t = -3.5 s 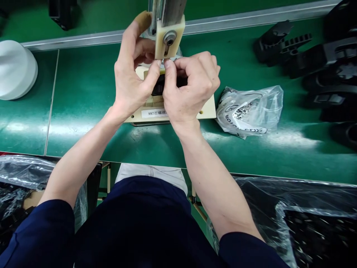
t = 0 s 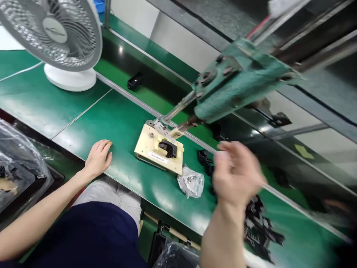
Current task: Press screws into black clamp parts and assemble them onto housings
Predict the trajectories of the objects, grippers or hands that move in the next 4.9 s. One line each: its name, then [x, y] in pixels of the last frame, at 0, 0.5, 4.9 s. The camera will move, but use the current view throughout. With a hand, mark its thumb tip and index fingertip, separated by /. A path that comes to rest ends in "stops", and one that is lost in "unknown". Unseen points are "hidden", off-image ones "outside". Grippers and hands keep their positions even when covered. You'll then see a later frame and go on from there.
black clamp with knob: [168, 148] [177, 153] [150, 210]
left hand: [111, 151]/[115, 144] [123, 161]/[126, 157] [130, 184]/[131, 190]
right hand: [198, 152]/[205, 141] [174, 160]/[180, 146] [162, 219]/[142, 214]

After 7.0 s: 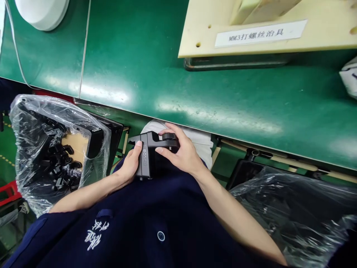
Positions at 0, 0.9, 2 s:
black clamp with knob: [165, 142] [186, 117] [170, 102]
black rectangular housing: [145, 158] [182, 148] [187, 148]
right hand: [157, 147]/[161, 128] [177, 158]/[181, 137] [175, 174]/[190, 135]

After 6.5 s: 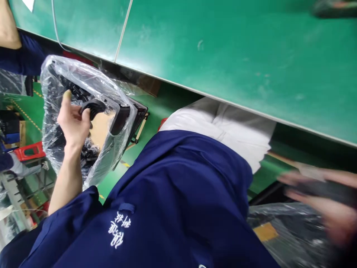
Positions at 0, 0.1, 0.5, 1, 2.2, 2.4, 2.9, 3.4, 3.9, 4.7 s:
black curved clamp body: [92, 108] [123, 110] [226, 144] [243, 142] hidden hidden hidden hidden hidden hidden
black star knob: hidden [212, 160] [226, 171] [232, 152] hidden hidden hidden hidden hidden hidden
left hand: [88, 109]/[69, 91] [115, 112]/[106, 88] [203, 135]/[225, 113] [217, 140]/[263, 118] [242, 176]/[269, 167] [246, 182]/[265, 176] [239, 181]/[248, 176] stops

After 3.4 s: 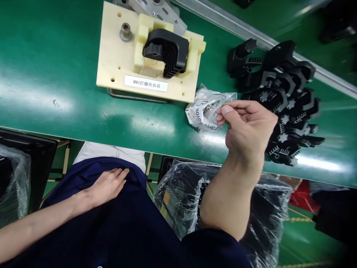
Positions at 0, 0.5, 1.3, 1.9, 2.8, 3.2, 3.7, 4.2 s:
small metal screw: hidden hidden [215, 117] [135, 167] [132, 170] [128, 166] [129, 160] [180, 2]
left hand: [123, 177]/[128, 170] [123, 177]/[128, 171] [123, 178]/[128, 171] [136, 165]/[136, 154] [130, 165]/[127, 155] [128, 164]/[124, 157] [125, 161]/[126, 152] outside
right hand: [221, 108]/[222, 106] [207, 108]/[206, 109] [218, 112]/[225, 105] [137, 170]/[133, 177] [139, 170]/[148, 160] [131, 168]/[128, 166] [131, 160]/[129, 165] [181, 2]/[169, 16]

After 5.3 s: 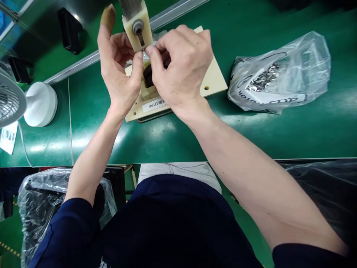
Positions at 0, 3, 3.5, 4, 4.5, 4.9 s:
black curved clamp body: [150, 74] [150, 74] [167, 73] [166, 150] [177, 163] [182, 165]
black star knob: [152, 84] [152, 84] [152, 86] [148, 154] [156, 168] [160, 167]
left hand: [150, 41]/[102, 1] [115, 143]/[108, 132] [113, 143]/[110, 134] [138, 160]/[142, 142] [150, 174]/[135, 140] [145, 171]/[126, 139]

